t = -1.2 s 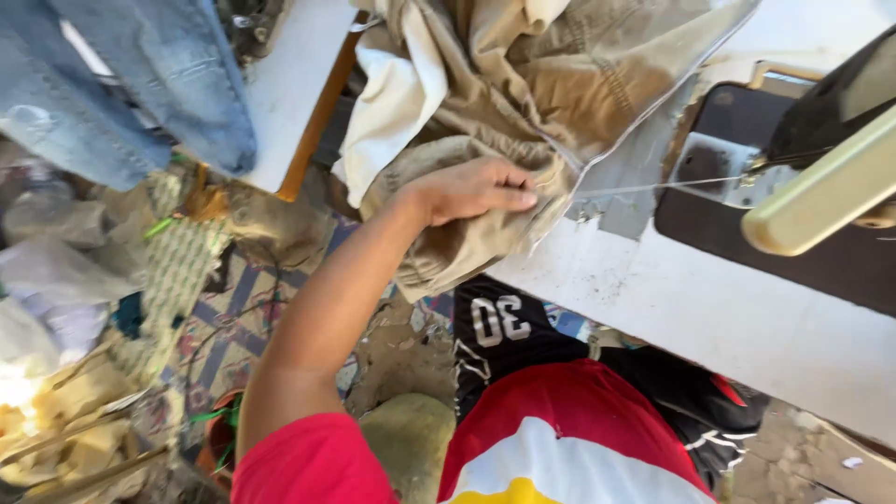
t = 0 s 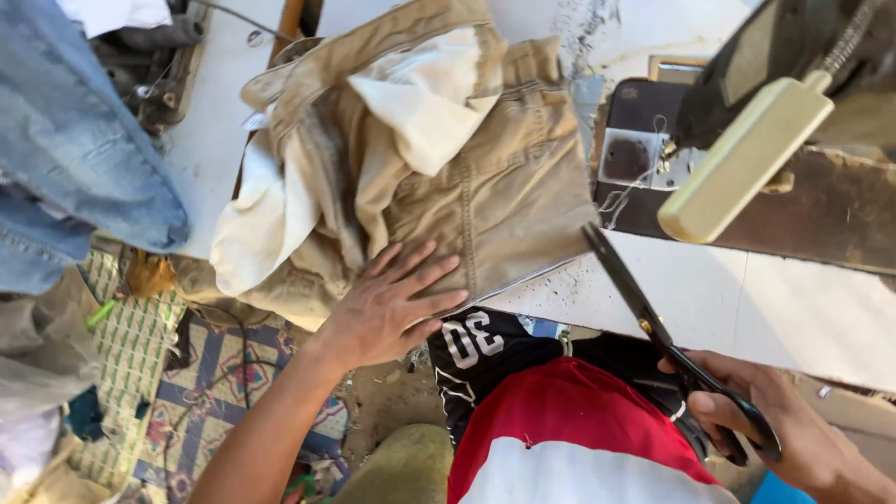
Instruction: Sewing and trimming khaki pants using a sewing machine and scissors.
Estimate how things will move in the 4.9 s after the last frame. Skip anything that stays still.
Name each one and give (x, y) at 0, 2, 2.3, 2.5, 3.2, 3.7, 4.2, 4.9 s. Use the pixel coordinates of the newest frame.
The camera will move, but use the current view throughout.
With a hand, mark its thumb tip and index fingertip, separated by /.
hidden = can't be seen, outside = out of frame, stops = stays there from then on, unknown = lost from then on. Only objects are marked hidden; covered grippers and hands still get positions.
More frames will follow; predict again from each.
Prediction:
khaki pants: (413, 168) (394, 176) (400, 176) (402, 174) (384, 202) (386, 156) (425, 127) (440, 135)
black-handled scissors: (661, 339) hidden (866, 291) (857, 332) stops
left hand: (443, 325)/(468, 295) (513, 176)/(492, 122) (535, 183)/(528, 154) (532, 119)/(558, 94) (468, 131)/(465, 83) (314, 51)/outside (482, 239)/(501, 210) (481, 179)/(477, 231)

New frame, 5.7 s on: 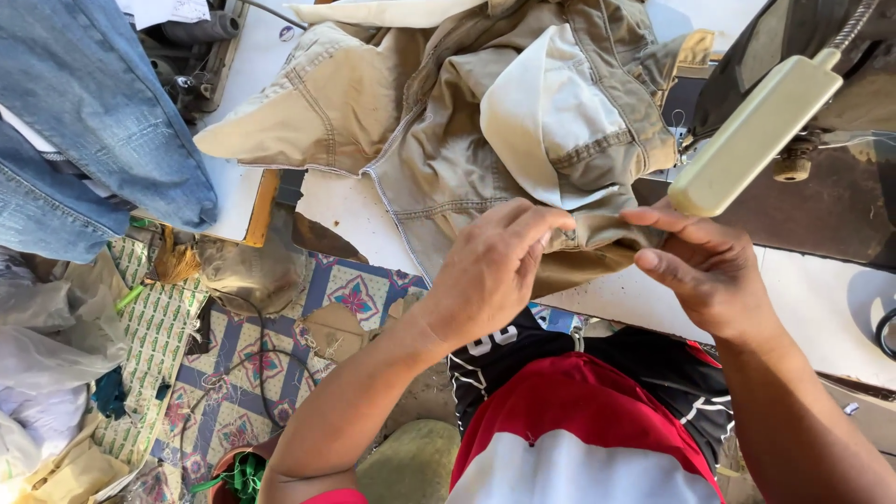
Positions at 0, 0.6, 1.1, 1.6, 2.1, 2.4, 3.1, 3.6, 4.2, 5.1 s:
khaki pants: (469, 126) (468, 149) (471, 150) (470, 155) (468, 157) (467, 157) (461, 163) (460, 166) (462, 130) (471, 157)
left hand: (539, 238)/(570, 226) (570, 290)/(567, 291) (572, 293)/(568, 301) (565, 290)/(559, 301) (567, 301)/(562, 289) (563, 307)/(558, 300) (566, 290)/(542, 289) (561, 300)/(555, 294) (549, 246)/(536, 253) (556, 307)/(552, 312)
right hand: (641, 258)/(629, 216) (623, 305)/(622, 300) (596, 295)/(603, 303) (595, 291)/(600, 292) (598, 295)/(606, 286) (594, 309)/(599, 299) (605, 290)/(605, 281) (617, 291)/(624, 263) (680, 225)/(666, 190) (588, 304)/(589, 313)

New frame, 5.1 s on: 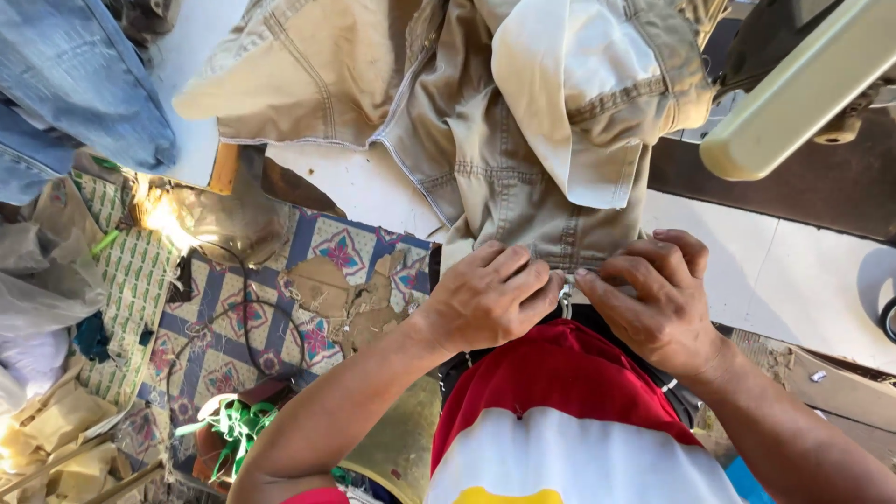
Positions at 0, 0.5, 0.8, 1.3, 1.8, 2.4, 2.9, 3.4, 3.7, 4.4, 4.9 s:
khaki pants: (469, 98) (467, 108) (469, 112) (467, 111) (450, 89) (464, 66) (473, 86) (472, 91) (488, 71) (469, 81) (483, 59)
left hand: (554, 278)/(550, 283) (560, 274)/(547, 277) (557, 271)/(549, 268) (555, 279)/(551, 273) (592, 202)/(579, 210) (560, 117)/(552, 137) (596, 157)/(585, 163) (589, 188)/(573, 192) (554, 217)/(566, 213) (608, 269)/(620, 244) (597, 153)/(626, 115)
right hand: (589, 275)/(589, 285) (581, 268)/(600, 277) (585, 267)/(601, 265) (594, 285)/(610, 275) (569, 259)/(579, 239) (583, 278)/(580, 259) (647, 204)/(679, 199) (678, 214)/(680, 198) (637, 183)/(609, 177) (663, 263)/(646, 237) (592, 297)/(613, 253)

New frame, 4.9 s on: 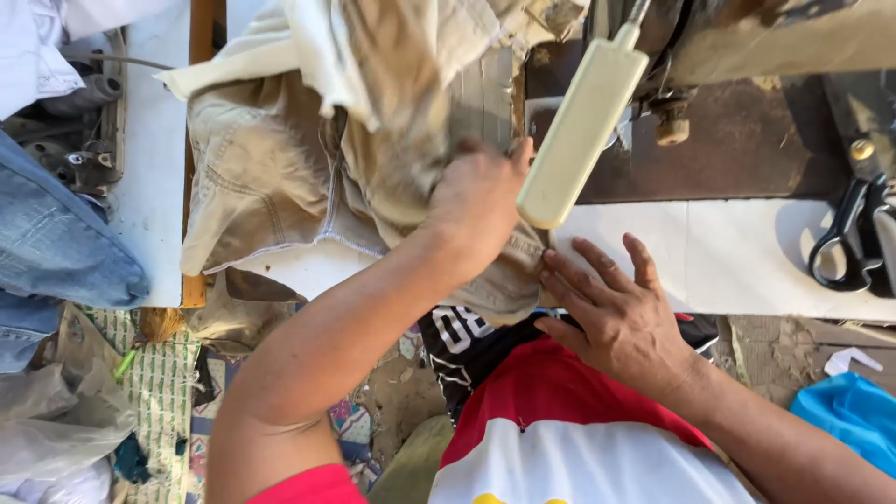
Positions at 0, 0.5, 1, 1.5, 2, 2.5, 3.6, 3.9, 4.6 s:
khaki pants: (378, 140) (375, 134) (368, 142) (365, 143) (374, 140) (368, 154) (371, 145) (370, 157) (379, 149)
left hand: (509, 187)/(525, 146) (510, 172)/(524, 180) (510, 156)/(535, 160) (526, 169)/(530, 169) (538, 183)/(525, 178) (545, 173)/(516, 191) (564, 188)/(609, 169) (567, 187)/(567, 194) (585, 195)/(599, 179)
right hand: (537, 321)/(543, 275) (547, 313)/(540, 291) (552, 313)/(541, 292) (551, 317)/(538, 296) (555, 313)/(541, 294) stops

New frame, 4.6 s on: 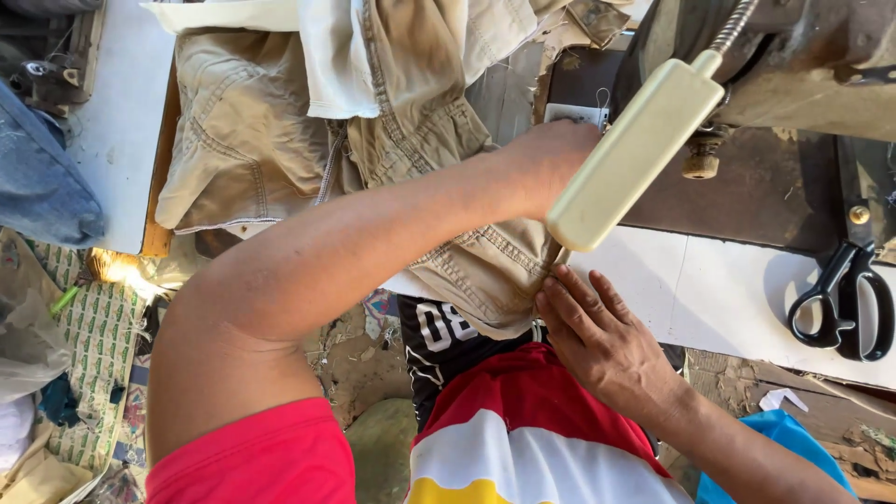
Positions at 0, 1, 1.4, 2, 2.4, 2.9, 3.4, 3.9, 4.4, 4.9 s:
khaki pants: (392, 126) (390, 133) (374, 141) (359, 139) (360, 150) (364, 150) (375, 149) (363, 150) (370, 148) (374, 145)
left hand: (599, 214)/(615, 200) (607, 197)/(606, 163) (575, 205)/(606, 169) (441, 284)/(453, 276) (442, 289)/(454, 285) (450, 286)/(455, 284) (459, 283)/(448, 286) (438, 287)/(454, 283) (451, 289)/(454, 290) (467, 286)/(456, 285)
right hand: (551, 329)/(538, 301) (541, 327)/(535, 301) (540, 316)/(518, 297) (530, 241)/(513, 236) (534, 256)/(528, 246) (535, 251)/(534, 245) (533, 242)/(547, 234) (527, 249)/(520, 251) (530, 255)/(533, 246) (526, 248)/(542, 239)

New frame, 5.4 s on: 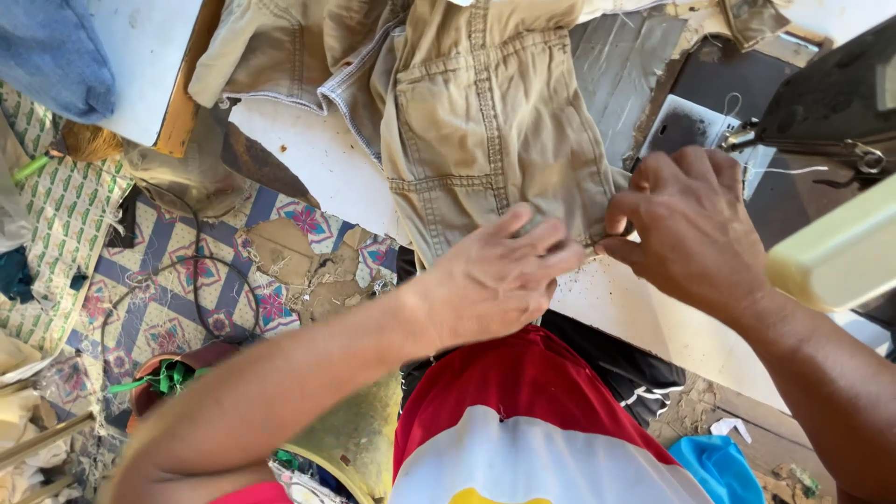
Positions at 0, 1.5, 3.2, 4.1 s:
khaki pants: (462, 95) (480, 76) (425, 130) (472, 86)
left hand: (535, 294)/(527, 290) (629, 233)/(664, 203) (513, 316)/(519, 302) unknown

